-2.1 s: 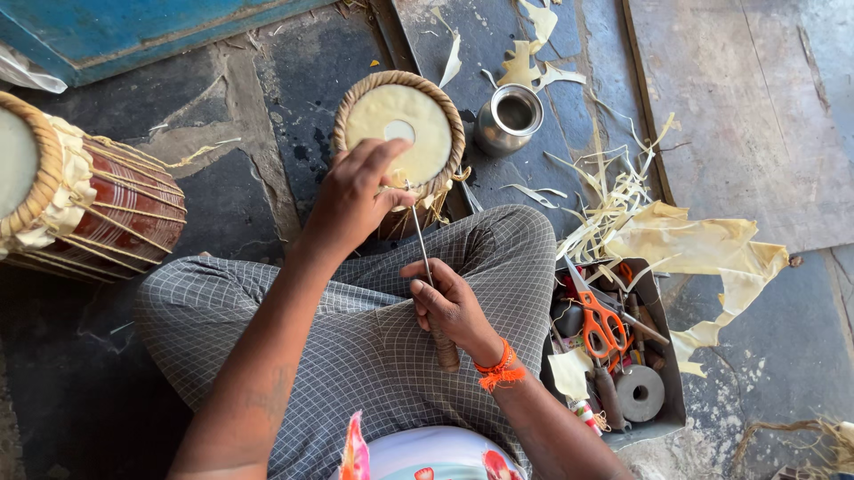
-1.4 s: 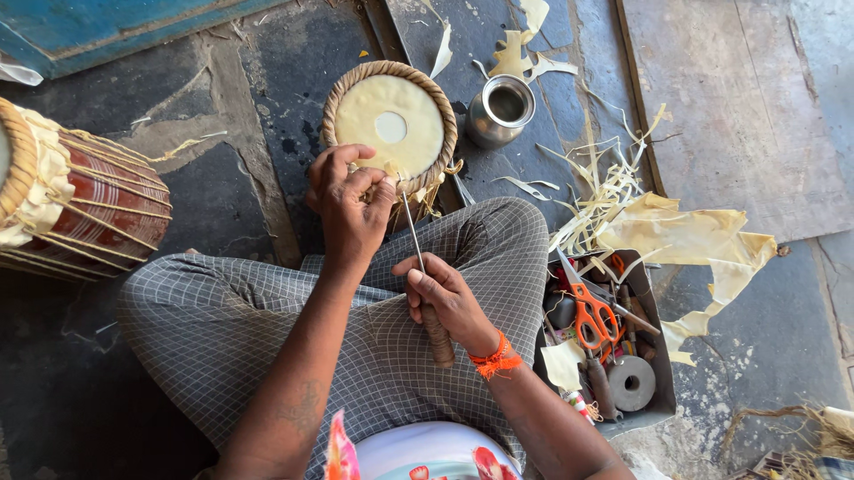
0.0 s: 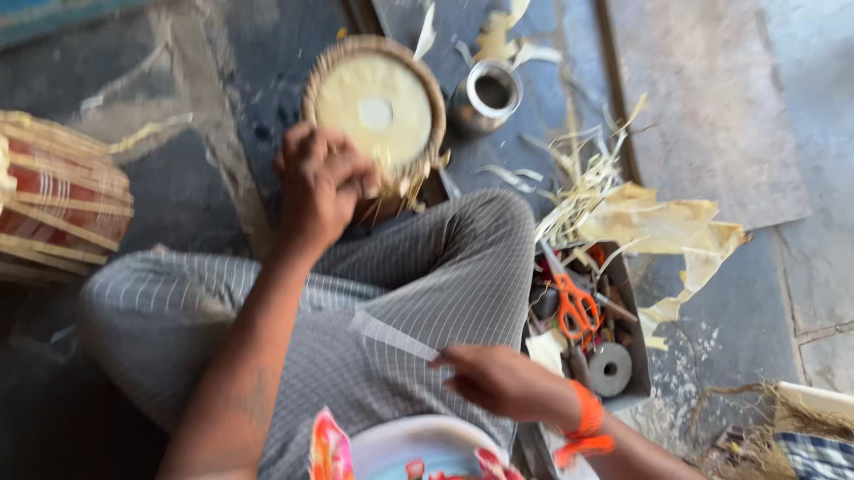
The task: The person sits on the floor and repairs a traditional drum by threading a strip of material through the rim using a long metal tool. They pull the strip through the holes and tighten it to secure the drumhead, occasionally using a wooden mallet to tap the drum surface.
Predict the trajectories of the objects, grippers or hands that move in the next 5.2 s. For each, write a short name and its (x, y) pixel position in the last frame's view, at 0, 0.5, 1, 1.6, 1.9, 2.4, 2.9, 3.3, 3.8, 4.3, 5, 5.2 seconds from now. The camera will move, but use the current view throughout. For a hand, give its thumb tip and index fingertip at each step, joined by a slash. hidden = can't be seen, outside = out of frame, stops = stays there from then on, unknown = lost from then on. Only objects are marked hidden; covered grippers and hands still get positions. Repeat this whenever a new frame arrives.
small wooden drum with cream head: (375, 120) (375, 131) (377, 121) (375, 128) (373, 130) (379, 131) (381, 134) (390, 141) (383, 145) (373, 142) (360, 122) (367, 127)
long metal awl with wooden handle: (434, 356) (437, 390) stops
thin rawhide lacing strip: (382, 165) (399, 198) (391, 188) (380, 184) (387, 187) (396, 196) (413, 218) (389, 230) (411, 230) (405, 220) (418, 207) (402, 203)
left hand: (373, 183)/(368, 180) (398, 177)/(390, 173) (379, 183)/(368, 182) (374, 175)/(361, 174) (385, 183)/(370, 175) (388, 188)/(372, 186) (387, 223)/(372, 200) (384, 221)/(379, 215) (383, 220)/(377, 214) (395, 222)/(386, 201) (383, 200)/(360, 164) (375, 196)/(371, 170)
right hand: (450, 386)/(435, 365) (400, 209)/(402, 190) (398, 200)/(399, 186) (394, 204)/(397, 188) (402, 206)/(407, 190) (411, 214)/(418, 201) (406, 236)/(406, 202) (395, 240)/(395, 235) (422, 232)/(422, 252) (402, 230)/(402, 212) (439, 245)/(438, 246) (419, 207)/(408, 213)

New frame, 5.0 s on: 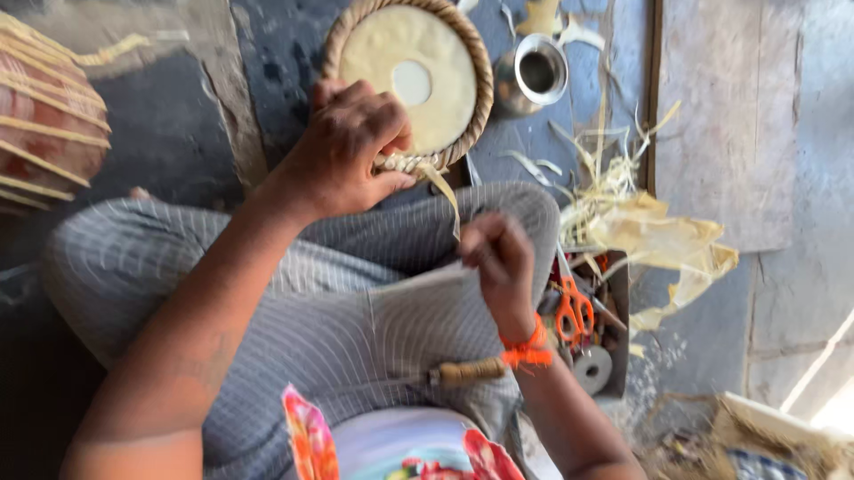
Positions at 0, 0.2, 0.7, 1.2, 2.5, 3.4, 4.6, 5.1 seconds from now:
small wooden drum with cream head: (404, 91) (410, 97) (402, 85) (385, 91) (379, 79) (383, 63) stops
long metal awl with wooden handle: (430, 377) (430, 377) (430, 377) (430, 377) (465, 191) (454, 190) stops
thin rawhide lacing strip: (447, 196) (433, 191) (390, 161) (405, 180) outside outside stops
left hand: (414, 185)/(398, 143) (405, 178)/(408, 150) (391, 158)/(382, 152) (401, 187)/(378, 165) (391, 41)/(376, 4) (411, 69)/(379, 10) (409, 79)/(379, 1) (407, 76)/(373, 7)
right hand: (464, 242)/(463, 242) (453, 199)/(437, 201) (405, 173)/(390, 198) (432, 169)/(418, 188) (488, 230)/(496, 179) (479, 224)/(487, 173) stops

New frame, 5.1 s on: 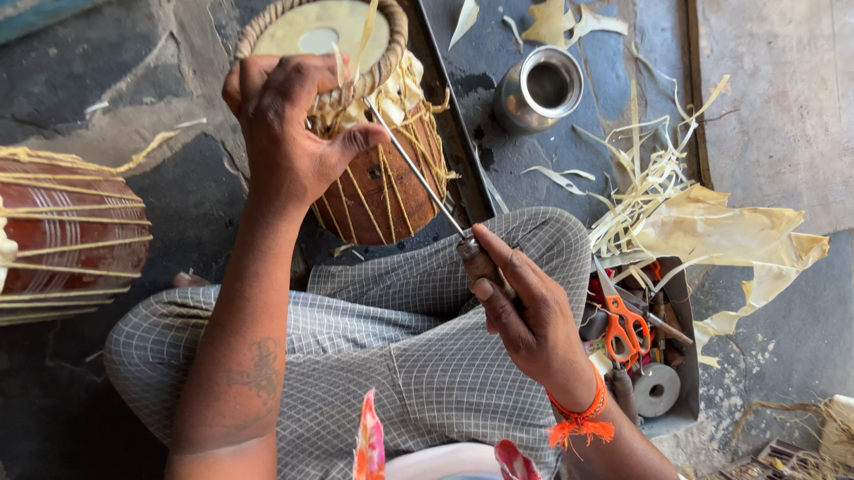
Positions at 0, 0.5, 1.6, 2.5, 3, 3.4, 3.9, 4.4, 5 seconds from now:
small wooden drum with cream head: (358, 127) (360, 123) (371, 123) (372, 120) (373, 117) (372, 119) (367, 122) (366, 131) (361, 130)
long metal awl with wooden handle: (459, 231) (464, 231) (433, 206) (430, 206) (431, 200) (424, 206) (434, 190) (431, 201) (443, 194)
thin rawhide lacing strip: (366, 35) (370, 29) (304, 10) (306, 1) outside outside outside outside outside
left hand: (387, 139)/(342, 75) (392, 135)/(341, 81) (326, 72)/(306, 43) (328, 78)/(310, 46) (347, 95)/(300, 52) (352, 96)/(302, 53) (346, 93)/(296, 58) (348, 89)/(299, 56) (350, 96)/(305, 61)
right hand: (479, 286)/(478, 227) (484, 282)/(483, 224) (456, 258)/(451, 195) (451, 257)/(448, 194) (448, 247)/(446, 192) (438, 247)/(443, 190) (454, 225)/(450, 176) (453, 232)/(439, 189) (472, 233)/(462, 181)

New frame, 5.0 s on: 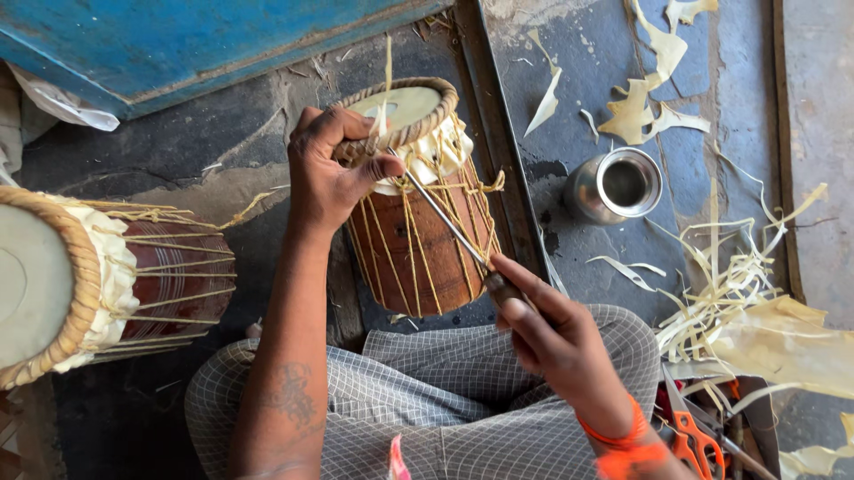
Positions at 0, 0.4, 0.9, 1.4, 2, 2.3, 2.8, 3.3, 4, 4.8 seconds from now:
small wooden drum with cream head: (414, 200) (421, 196) (415, 200) (412, 211) (415, 212) (403, 212) (401, 220) (405, 218) (399, 223) (399, 226)
long metal awl with wooden handle: (483, 265) (492, 268) (502, 245) (489, 257) (464, 277) (486, 259) (471, 275) (458, 254) stops
thin rawhide lacing strip: (387, 84) (397, 84) (395, 87) (402, 97) (410, 93) (400, 93) (418, 105) (415, 126) (403, 106) (391, 148)
left hand: (406, 172)/(373, 141) (414, 175)/(380, 134) (403, 178)/(372, 141) (404, 184)/(378, 149) (414, 188)/(382, 152) (402, 183)/(372, 154) (417, 190)/(386, 152) (402, 147)/(397, 152) (377, 136)/(377, 128) (396, 148)/(395, 146)
right hand: (509, 305)/(504, 253) (518, 307)/(500, 265) (525, 285)/(521, 242) (525, 281)/(505, 245) (490, 302)/(464, 272) (518, 285)/(497, 251) (491, 300)/(473, 265) (459, 297)/(466, 249) (444, 291)/(454, 249) (448, 292)/(458, 250)

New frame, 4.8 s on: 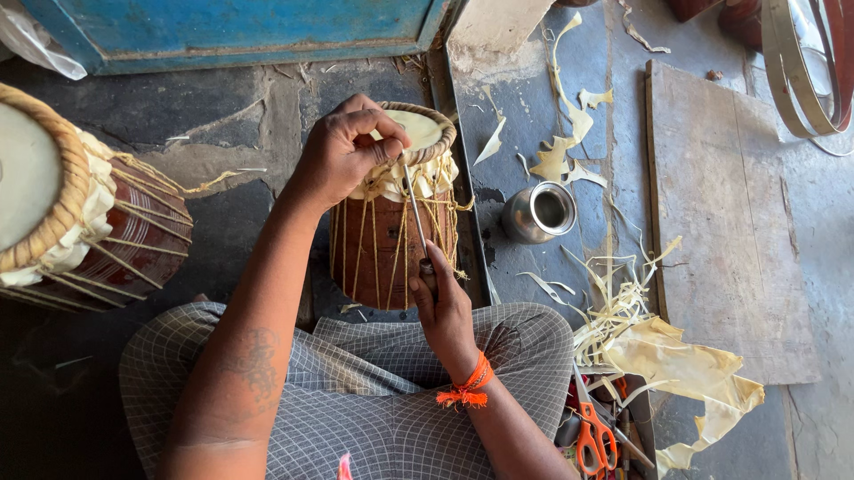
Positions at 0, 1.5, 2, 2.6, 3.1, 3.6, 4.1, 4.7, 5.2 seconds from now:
small wooden drum with cream head: (392, 209) (393, 208) (394, 207) (393, 205) (390, 205) (384, 201) (376, 219) (378, 241) (391, 236)
long metal awl with wooden handle: (423, 249) (424, 252) (427, 251) (427, 246) (424, 234) (434, 233) outside outside outside
thin rawhide lacing strip: (400, 144) (427, 118) (431, 116) (429, 110) (413, 96) (412, 87) (388, 135) (407, 270) (430, 286)
left hand: (404, 145)/(404, 143) (404, 142)/(393, 140) (404, 143)/(394, 137) (418, 159)/(405, 120) (406, 136)/(385, 126) (407, 138)/(393, 122) (389, 187)/(376, 175) (400, 280)/(392, 267) (415, 309)/(411, 296)
right hand: (414, 282)/(429, 245) (416, 281)/(431, 244) (417, 281)/(433, 243) (417, 275)/(432, 238) (425, 240)/(397, 223) (433, 276)/(439, 233) outside (418, 302)/(421, 294) (431, 300)/(426, 305)

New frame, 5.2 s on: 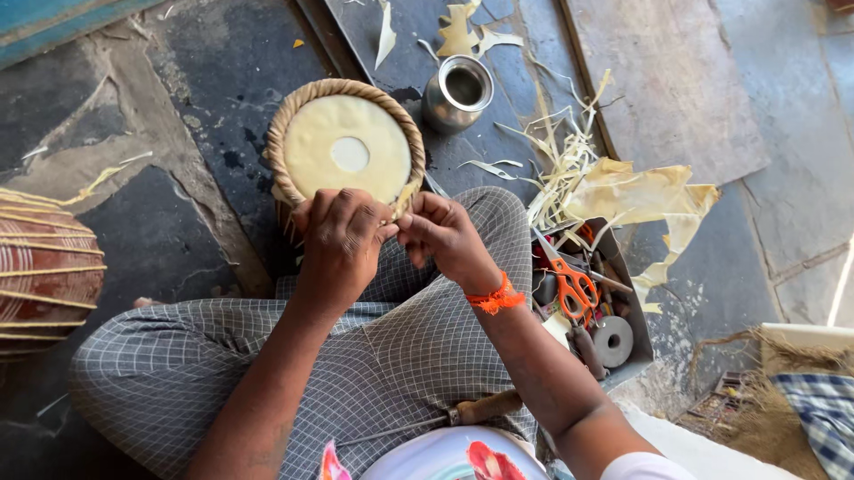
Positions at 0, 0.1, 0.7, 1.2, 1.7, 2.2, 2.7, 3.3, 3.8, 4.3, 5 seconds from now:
long metal awl with wooden handle: (447, 417) (447, 417) (447, 417) (447, 417) (489, 401) (532, 137) (437, 85) (305, 136) (408, 156) (526, 178) (541, 209)
thin rawhide lacing strip: (403, 200) (407, 202) (407, 211) (404, 211) (379, 207) (374, 209) (387, 211) (391, 219) (389, 218) (386, 217) (403, 214)
left hand: (397, 227)/(389, 216) (399, 225)/(393, 217) (402, 235)/(395, 224) (403, 226)/(396, 209) (391, 209)/(377, 212) (379, 209)/(371, 209) (384, 218)/(376, 212) (387, 216)/(371, 207) (381, 210)/(367, 206) (393, 222)/(369, 204) (398, 241)/(378, 217)
right hand: (408, 213)/(405, 219) (408, 214)/(405, 221) (406, 219)/(406, 225) (416, 283)/(421, 275) (521, 399)/(499, 381) (666, 74)/(604, 83) outside/(484, 11) (251, 103)/(270, 119) (300, 124)/(289, 133) (575, 165)/(541, 149) (641, 232)/(566, 206)

